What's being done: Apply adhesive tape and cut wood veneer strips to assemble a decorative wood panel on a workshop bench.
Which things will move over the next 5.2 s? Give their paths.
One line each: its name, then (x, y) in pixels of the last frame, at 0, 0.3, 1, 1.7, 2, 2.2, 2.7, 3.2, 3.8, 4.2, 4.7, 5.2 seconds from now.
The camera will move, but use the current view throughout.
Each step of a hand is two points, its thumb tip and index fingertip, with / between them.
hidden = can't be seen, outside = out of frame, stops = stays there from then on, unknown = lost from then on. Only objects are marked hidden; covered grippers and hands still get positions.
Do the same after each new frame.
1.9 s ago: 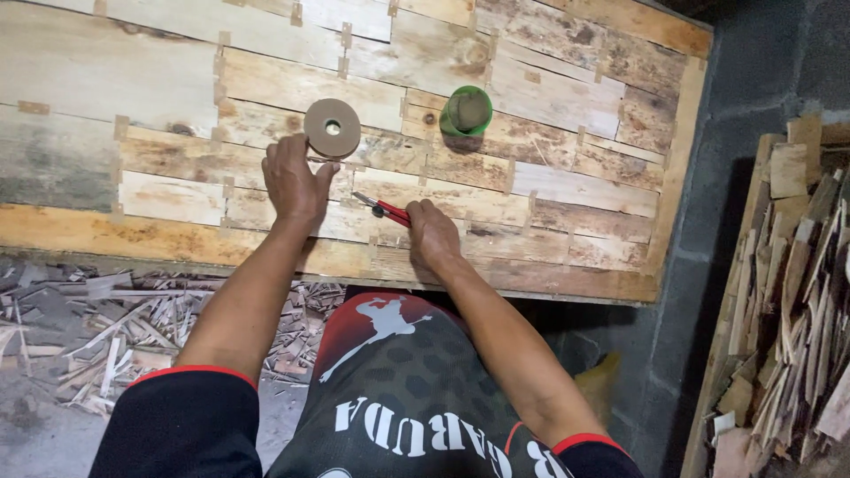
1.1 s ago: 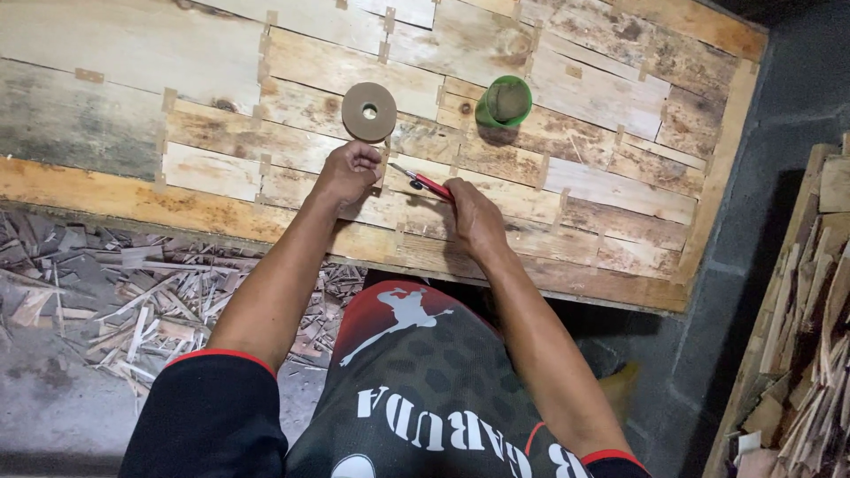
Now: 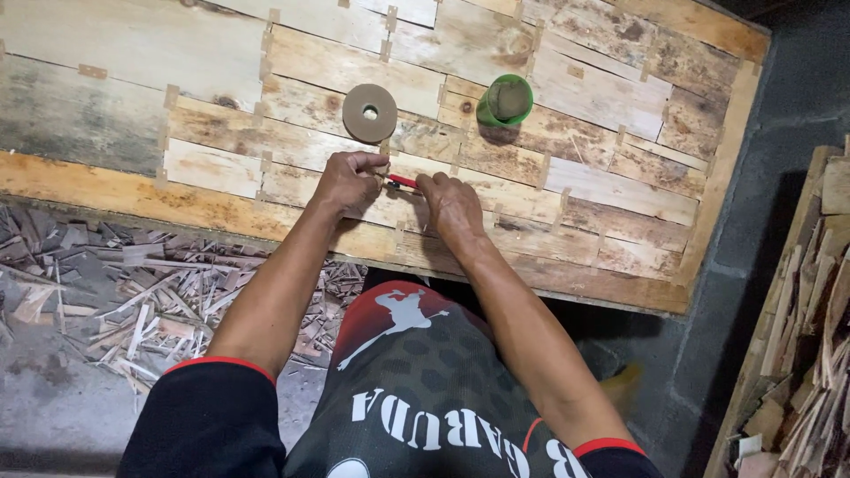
red utility knife: (405, 182) (417, 192) (436, 187) (447, 209) stops
small piece of brown tape: hidden hidden (370, 173) (460, 157) (500, 130) (514, 113) (514, 112) (515, 118) (522, 120) (524, 117) (519, 115) (511, 102)
left hand: (379, 186)/(387, 161) (375, 184)/(381, 159) (374, 182)/(365, 155) (453, 162)/(452, 95) (494, 128)/(489, 70) (499, 109)/(495, 60) (509, 112)/(492, 87) (508, 105)/(492, 92) (511, 102)/(493, 90) (518, 106)/(519, 83) (506, 107)/(503, 79) (508, 100)/(503, 71)
right hand: (424, 204)/(422, 189) (429, 206)/(431, 196) (452, 199)/(450, 189) (466, 163)/(463, 159) (506, 134)/(506, 130) (523, 117)/(528, 107) (527, 115)/(546, 103) (524, 122)/(545, 119) (533, 125)/(554, 122) (529, 119)/(549, 111) (528, 120)/(547, 107) (511, 145)/(519, 104)

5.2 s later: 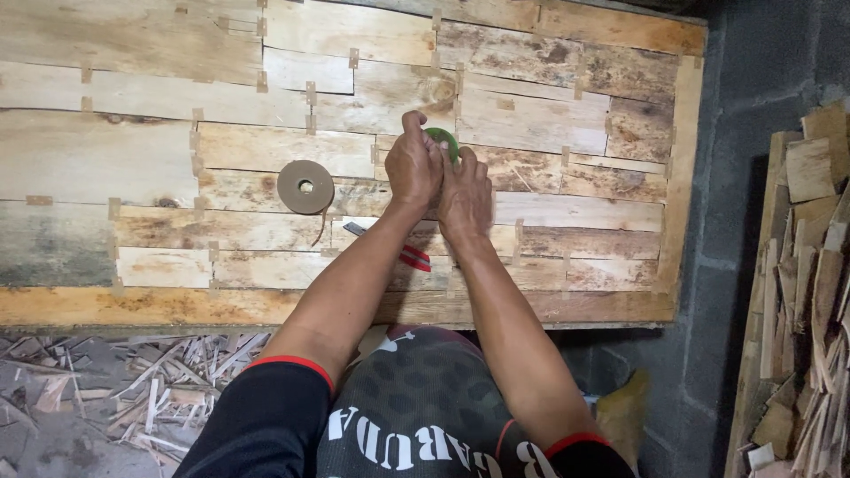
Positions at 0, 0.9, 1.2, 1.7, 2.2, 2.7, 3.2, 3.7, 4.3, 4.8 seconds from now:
small piece of brown tape: (437, 145) (436, 143) (472, 175) (542, 208) (658, 190) (625, 170) (617, 169) (621, 169) (613, 168) (616, 173)
left hand: (434, 143)/(420, 118) (422, 142)/(412, 124) (464, 174)/(448, 154) (539, 205)/(530, 188) (574, 215)/(592, 193) (601, 206)/(606, 173) (615, 203)/(615, 171) stops
right hand: (449, 183)/(446, 144) (465, 181)/(457, 141) (478, 178)/(478, 174) (545, 205)/(543, 205) (658, 187)/(658, 187) (628, 169)/(632, 168) (620, 169)/(624, 168) (620, 164)/(630, 164) (611, 168)/(629, 163) (613, 174)/(631, 160)

